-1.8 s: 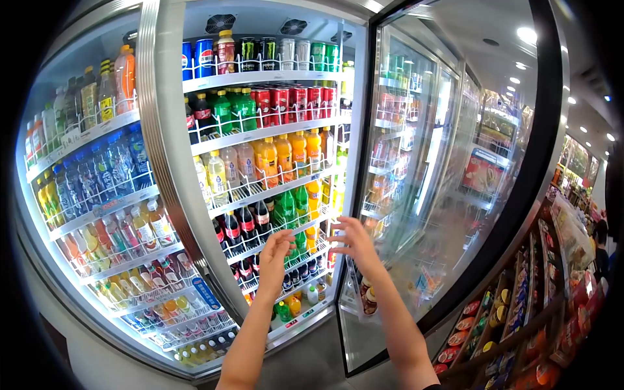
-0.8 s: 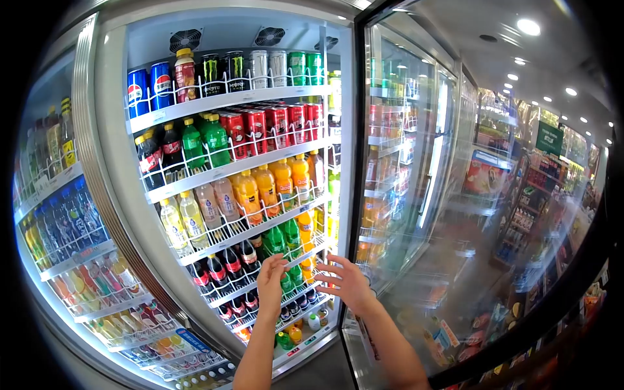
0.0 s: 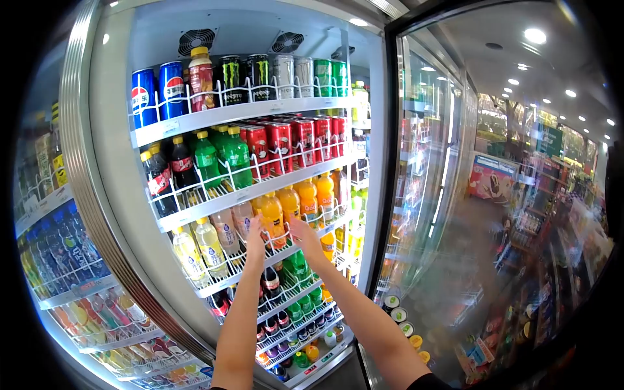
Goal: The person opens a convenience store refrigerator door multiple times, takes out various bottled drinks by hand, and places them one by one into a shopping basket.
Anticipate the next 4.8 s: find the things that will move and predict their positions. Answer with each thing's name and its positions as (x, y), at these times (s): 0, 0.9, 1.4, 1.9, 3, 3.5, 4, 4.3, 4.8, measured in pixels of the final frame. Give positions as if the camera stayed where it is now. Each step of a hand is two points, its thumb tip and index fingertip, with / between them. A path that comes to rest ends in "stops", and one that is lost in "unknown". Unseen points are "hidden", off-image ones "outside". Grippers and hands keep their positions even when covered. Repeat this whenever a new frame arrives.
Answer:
orange juice bottle: (272, 217) (279, 217) (289, 229) (320, 279) outside outside outside outside outside
left hand: (252, 218)/(261, 214) (265, 215)/(271, 207) (288, 242)/(274, 222) (305, 284)/(311, 270) outside outside outside outside unknown
right hand: (300, 224)/(291, 220) (298, 219)/(289, 216) (313, 235)/(305, 226) (331, 287)/(322, 279) outside outside outside outside outside

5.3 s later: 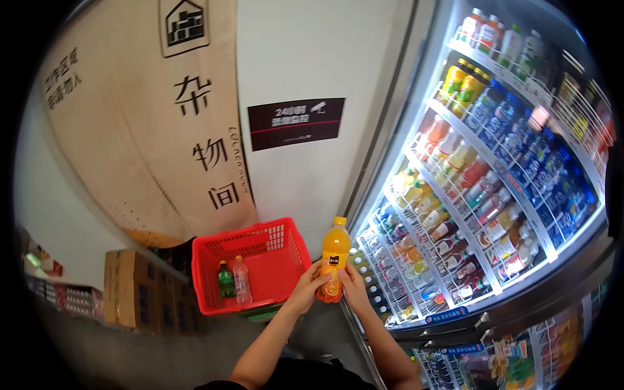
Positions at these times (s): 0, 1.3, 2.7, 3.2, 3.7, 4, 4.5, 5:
glass refrigerator door: (517, 363) (517, 363) (517, 363) (517, 363) (517, 363) (517, 363) (517, 363) (554, 342)
orange juice bottle: (333, 260) (254, 267) (253, 276) stops
left hand: (329, 275)/(330, 261) (254, 275)/(253, 275) (244, 287)/(246, 286) (234, 272)/(237, 268) (289, 261)/(294, 254) (352, 295)/(359, 285) (425, 353)/(431, 347) (435, 339)/(442, 339)
right hand: (339, 271)/(335, 261) (255, 275)/(261, 268) (251, 279)/(261, 277) (260, 261)/(264, 261) (315, 264)/(317, 253) (387, 300)/(391, 286) (457, 364)/(461, 356) (484, 343)/(470, 340)

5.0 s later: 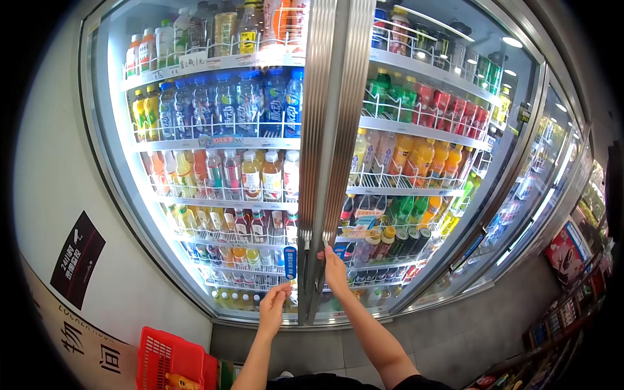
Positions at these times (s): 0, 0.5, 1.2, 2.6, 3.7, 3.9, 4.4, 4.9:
glass refrigerator door: (414, 166) (412, 176) (422, 194) (496, 268) (548, 262) stops
left hand: (283, 292)/(289, 286) (274, 307)/(282, 301) (291, 305)/(299, 302) outside/(414, 385) (422, 281)/(429, 269) (423, 265)/(428, 255) (423, 228)/(430, 221) (416, 153)/(419, 154)
right hand: (329, 248)/(321, 256) (326, 242)/(322, 257) (337, 273)/(329, 291) (444, 386)/outside (474, 282)/(468, 270) (471, 279)/(466, 266) (456, 237)/(451, 230) (446, 175)/(440, 170)

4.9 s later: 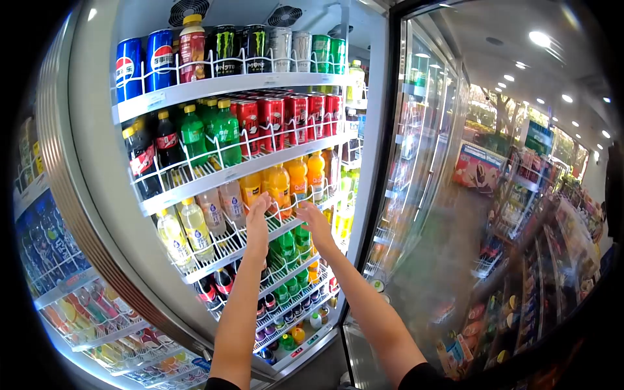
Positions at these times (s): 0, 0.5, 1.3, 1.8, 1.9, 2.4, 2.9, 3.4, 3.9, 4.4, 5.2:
orange juice bottle: (278, 190) (277, 195) (293, 186) (287, 235) (286, 248) (302, 294) (283, 361) outside outside outside hidden
left hand: (259, 201)/(266, 196) (264, 185)/(268, 185) (287, 202)/(279, 186) (291, 255)/(274, 228) (289, 266)/(271, 241) (299, 313)/(284, 285) (281, 378)/(247, 345) outside outside outside unknown
right hand: (310, 207)/(301, 201) (297, 184)/(287, 190) (318, 195)/(306, 186) (313, 242)/(307, 231) (300, 264)/(304, 239) (313, 319)/(320, 285) (303, 381)/(303, 335) outside outside outside unknown

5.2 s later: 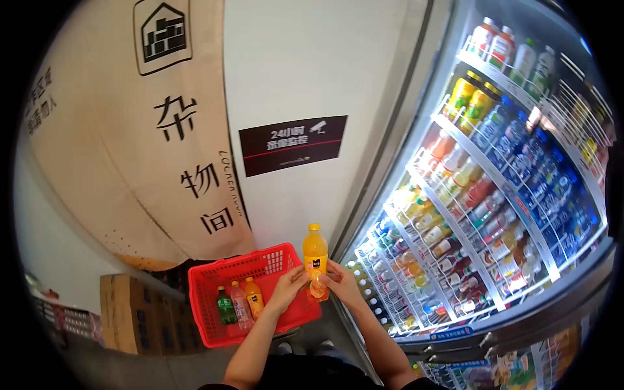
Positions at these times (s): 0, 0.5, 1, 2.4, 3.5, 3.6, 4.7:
orange juice bottle: (316, 262) (273, 279) (272, 288) (271, 297) (267, 288) stops
left hand: (307, 275)/(307, 265) (272, 291)/(271, 283) (266, 296)/(267, 294) (256, 296)/(259, 294) (300, 274)/(306, 270) (313, 280)/(319, 275) (441, 344)/(447, 341)
right hand: (321, 278)/(324, 259) (283, 288)/(278, 273) (274, 295)/(273, 288) (271, 299)/(277, 294) (367, 291)/(361, 282) (384, 301)/(379, 290) (478, 354)/(472, 353)

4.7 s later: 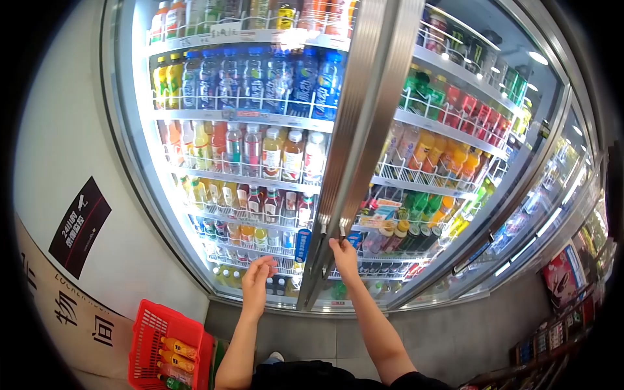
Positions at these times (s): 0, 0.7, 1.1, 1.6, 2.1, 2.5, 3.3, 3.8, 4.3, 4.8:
glass refrigerator door: (434, 171) (431, 185) (421, 194) (450, 204) (461, 258) (493, 281) (559, 285) stops
left hand: (265, 266)/(271, 260) (270, 276)/(279, 273) (256, 279)/(265, 277) (328, 297)/(338, 295) (359, 349)/(366, 339) (411, 383)/(417, 377) (406, 323)/(415, 324) (396, 288)/(404, 285) (446, 291)/(451, 290) (439, 284)/(444, 282)
right hand: (332, 239)/(331, 242) (332, 234)/(331, 246) (334, 243)/(332, 253) (350, 292)/(346, 306) (391, 351)/(384, 364) (430, 384)/(422, 383) (462, 339)/(460, 336) (478, 293)/(476, 284) (481, 299)/(486, 286) (506, 305)/(508, 293)

